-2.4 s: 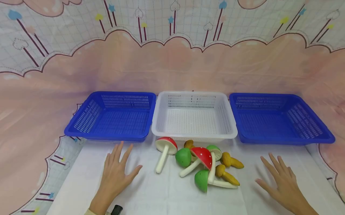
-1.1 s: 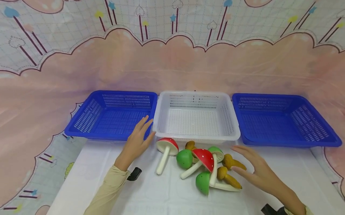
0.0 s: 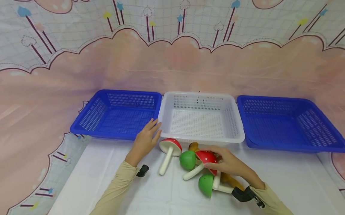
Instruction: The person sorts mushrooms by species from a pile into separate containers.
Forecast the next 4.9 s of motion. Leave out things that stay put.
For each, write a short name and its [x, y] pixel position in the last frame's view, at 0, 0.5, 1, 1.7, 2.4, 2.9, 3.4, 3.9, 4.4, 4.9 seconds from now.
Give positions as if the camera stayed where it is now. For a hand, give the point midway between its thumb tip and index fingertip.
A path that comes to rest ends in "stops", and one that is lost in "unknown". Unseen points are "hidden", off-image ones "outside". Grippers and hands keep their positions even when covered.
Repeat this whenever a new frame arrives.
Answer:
red-capped toy mushroom: [204, 164] [205, 162] [216, 156] [237, 143] [260, 134] [270, 131] [278, 127] [282, 128] [279, 131] [272, 135]
right hand: [199, 157] [200, 156] [214, 149] [238, 135] [264, 125] [274, 122] [282, 118] [286, 120] [279, 121] [276, 126]

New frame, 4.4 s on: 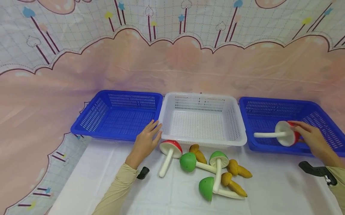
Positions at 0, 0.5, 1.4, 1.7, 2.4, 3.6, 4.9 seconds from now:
red-capped toy mushroom: [283, 134] [276, 137] [279, 135] stops
right hand: [283, 123] [280, 128] [278, 127] [275, 126] [251, 133] [206, 157] [160, 166]

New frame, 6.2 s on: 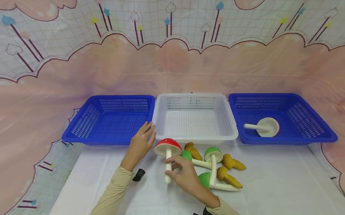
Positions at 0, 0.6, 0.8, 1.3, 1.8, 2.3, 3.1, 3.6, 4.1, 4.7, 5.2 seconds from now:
red-capped toy mushroom: [169, 154] [185, 149] [192, 145] [214, 132] [230, 123] [244, 116] [251, 113] [250, 119] [249, 123] stops
right hand: [161, 168] [180, 162] [188, 158] [210, 145] [226, 135] [238, 127] [246, 120] [245, 125] [244, 129] [245, 125] [244, 131]

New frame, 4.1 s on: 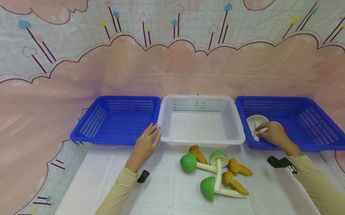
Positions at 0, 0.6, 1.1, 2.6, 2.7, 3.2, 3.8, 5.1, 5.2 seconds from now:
yellow-brown toy mushroom: [239, 168] [239, 168] [239, 168] [239, 168] [239, 168] [238, 168] [240, 165] [229, 132] [227, 130]
right hand: [252, 132] [253, 128] [252, 134] [231, 158] [231, 159] [228, 165] [231, 164] [222, 130] [219, 128]

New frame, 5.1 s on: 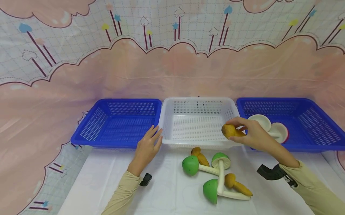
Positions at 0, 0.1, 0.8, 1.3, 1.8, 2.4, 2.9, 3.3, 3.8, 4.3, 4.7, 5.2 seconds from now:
yellow-brown toy mushroom: [232, 133] [229, 131] [217, 130] [215, 135] stops
right hand: [224, 131] [221, 130] [210, 130] [207, 136] [208, 135] [217, 129] [223, 135] [227, 143] [229, 152] [228, 162] [227, 168] [225, 176]

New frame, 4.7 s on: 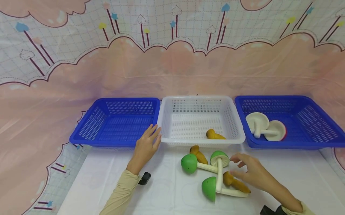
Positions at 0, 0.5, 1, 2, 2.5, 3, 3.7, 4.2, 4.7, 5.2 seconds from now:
yellow-brown toy mushroom: [235, 183] [235, 183] [235, 182] [241, 163] [237, 149] [230, 137] [224, 127] [221, 125] [218, 126] [216, 129]
right hand: [225, 166] [223, 174] [220, 178] [230, 158] [227, 145] [222, 133] [216, 123] [214, 122] [211, 123] [212, 127]

